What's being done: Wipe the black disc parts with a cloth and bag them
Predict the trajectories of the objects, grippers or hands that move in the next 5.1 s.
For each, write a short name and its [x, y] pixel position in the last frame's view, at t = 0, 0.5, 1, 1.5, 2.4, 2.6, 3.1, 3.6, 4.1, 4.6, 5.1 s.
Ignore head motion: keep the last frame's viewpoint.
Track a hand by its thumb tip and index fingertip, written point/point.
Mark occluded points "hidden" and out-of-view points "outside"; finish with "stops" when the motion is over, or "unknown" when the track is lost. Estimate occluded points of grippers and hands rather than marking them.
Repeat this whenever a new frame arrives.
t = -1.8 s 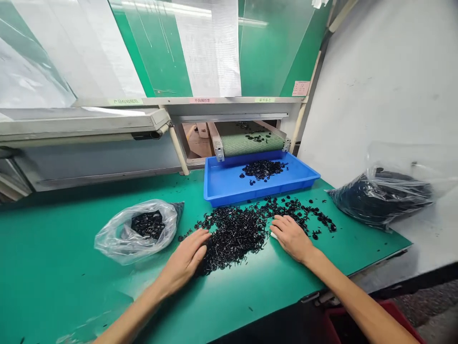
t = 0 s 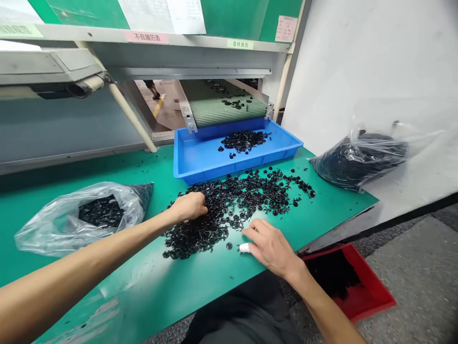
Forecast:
thin trimming knife with pale handle: hidden [222, 188] [225, 188] [265, 206] [265, 237] [249, 241] [243, 240] [244, 243] [259, 253] [260, 259] [256, 229]
small black plastic disc: hidden hidden hidden hidden [245, 221] [234, 237] [235, 239] [235, 239] [236, 240] [236, 240] hidden
left hand: [207, 211]/[206, 205] [212, 194]/[210, 189] [211, 191]/[216, 192] [237, 205]/[241, 203] [245, 216]/[246, 219] [235, 231]/[236, 239] [234, 238]/[240, 234] [236, 240]/[239, 239] [238, 243]/[238, 240] [239, 243]/[238, 241] [238, 238]/[238, 236]
right hand: [246, 244]/[245, 243] [214, 284]/[213, 285] [242, 217]/[232, 217] [270, 192]/[267, 189] [278, 243]/[262, 235] [264, 249]/[249, 241] [258, 250]/[241, 240] [257, 251]/[242, 242] [250, 248]/[239, 239] [248, 247]/[240, 253] [264, 237]/[255, 237]

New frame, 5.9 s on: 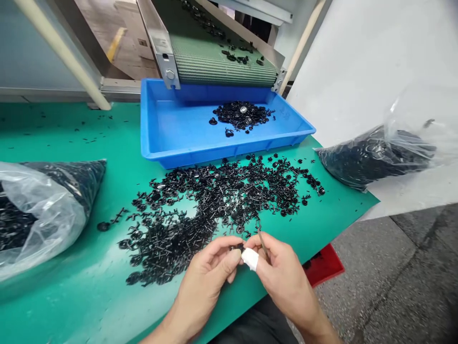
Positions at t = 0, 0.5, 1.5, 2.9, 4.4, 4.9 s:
thin trimming knife with pale handle: [265, 248] [279, 266] [246, 256] hidden [242, 252] [294, 245]
small black plastic disc: hidden hidden hidden [241, 237] [232, 243] hidden
left hand: [240, 249]/[242, 244] [235, 244]/[241, 235] [247, 256]/[246, 248] [235, 240]/[239, 241] [234, 244]/[235, 244] [226, 237]/[232, 239]
right hand: [250, 254]/[244, 257] [261, 259]/[245, 252] [259, 268]/[249, 280] [252, 241]/[243, 245] [257, 258]/[246, 268] [251, 225]/[241, 225]

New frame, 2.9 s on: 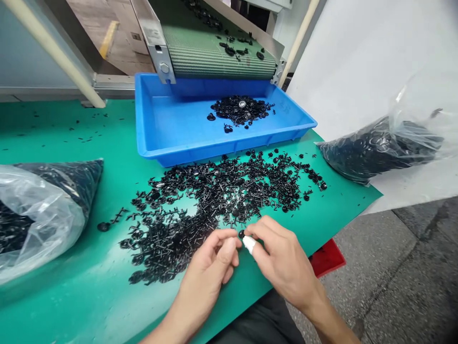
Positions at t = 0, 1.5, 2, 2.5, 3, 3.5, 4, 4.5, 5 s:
thin trimming knife with pale handle: hidden [243, 248] [296, 240] [293, 239] [239, 243] [277, 261] [279, 271] [255, 226] [291, 240]
small black plastic disc: [242, 234] [233, 240] hidden hidden hidden hidden hidden hidden hidden
left hand: [236, 238]/[240, 238] [235, 242]/[236, 241] [227, 235]/[233, 236] [224, 232]/[232, 242] [234, 239]/[238, 234] [233, 241]/[236, 234] [238, 244]/[236, 238] [228, 235]/[230, 233] [233, 239]/[238, 238]
right hand: [253, 237]/[245, 242] [259, 254]/[248, 265] [252, 221]/[242, 221] [247, 218]/[245, 225] [253, 250]/[229, 240] [261, 257]/[244, 249] [256, 257]/[243, 264] [265, 236]/[254, 238] [249, 219]/[240, 223]

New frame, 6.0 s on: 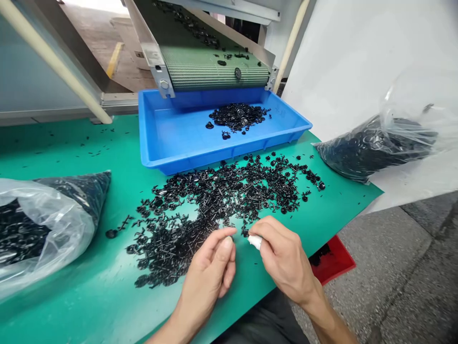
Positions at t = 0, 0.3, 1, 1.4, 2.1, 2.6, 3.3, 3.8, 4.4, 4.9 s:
thin trimming knife with pale handle: hidden hidden [282, 257] [281, 268] [249, 237] [279, 238] [277, 234] [277, 244] [277, 258] [276, 270]
small black plastic disc: [245, 232] [238, 242] [239, 244] [236, 248] [231, 245] hidden hidden hidden hidden hidden
left hand: [233, 238]/[235, 231] [236, 244]/[241, 238] [236, 244]/[242, 237] [242, 250]/[243, 245] [237, 245]/[240, 243] [220, 242]/[229, 257] [219, 245]/[227, 259] [230, 245]/[234, 248] [231, 245]/[232, 241] [233, 245]/[231, 248]
right hand: [265, 239]/[249, 240] [254, 246]/[239, 251] [258, 253]/[243, 245] [255, 258]/[242, 253] [261, 245]/[253, 255] [234, 224]/[229, 230] [230, 227]/[226, 233] [248, 253]/[227, 244] [254, 256]/[240, 255] [247, 260]/[236, 257]

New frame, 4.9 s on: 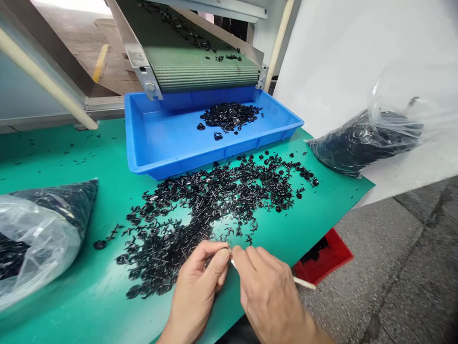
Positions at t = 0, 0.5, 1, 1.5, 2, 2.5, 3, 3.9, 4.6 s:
thin trimming knife with pale handle: [272, 270] [256, 221] [300, 226] [248, 221] [242, 232] [278, 256] [274, 261] [252, 225] [247, 217]
left hand: [227, 248]/[227, 251] [228, 241]/[230, 240] [218, 232]/[228, 248] [233, 228]/[240, 240] [231, 231]/[237, 228] [231, 235]/[235, 235] [231, 236]/[237, 230] [234, 235]/[233, 229] [231, 232]/[237, 228]
right hand: [243, 263]/[232, 260] [269, 232]/[256, 232] [259, 213]/[252, 218] [256, 224]/[248, 228] [260, 241]/[241, 233] [259, 251]/[247, 253] [254, 252]/[243, 258] [265, 237]/[255, 243] [252, 223]/[241, 227]

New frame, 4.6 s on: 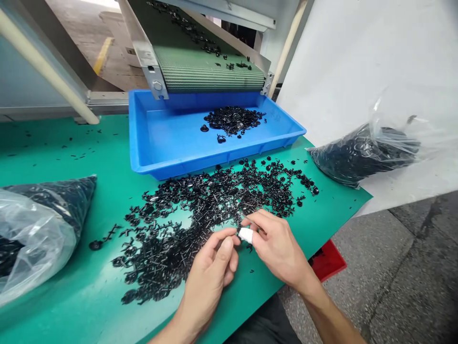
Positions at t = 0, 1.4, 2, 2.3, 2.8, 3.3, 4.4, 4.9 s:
thin trimming knife with pale handle: [249, 224] [276, 255] [274, 268] [275, 275] [253, 225] [291, 243] [264, 240] [254, 245]
small black plastic disc: [239, 232] [234, 241] [236, 243] [237, 245] hidden hidden hidden hidden
small black plastic disc: hidden hidden hidden hidden hidden hidden [263, 244] [243, 244]
left hand: [233, 238]/[238, 234] [237, 244]/[240, 240] [240, 247]/[237, 240] [235, 243]/[235, 245] [231, 236]/[237, 239] [222, 234]/[229, 248] [238, 237]/[245, 243] [244, 244]/[247, 242]
right hand: [254, 230]/[243, 233] [265, 252]/[242, 237] [259, 261]/[242, 256] [256, 262]/[241, 263] [265, 236]/[255, 239] [248, 218]/[242, 223] [273, 250]/[258, 244] [272, 261]/[248, 239]

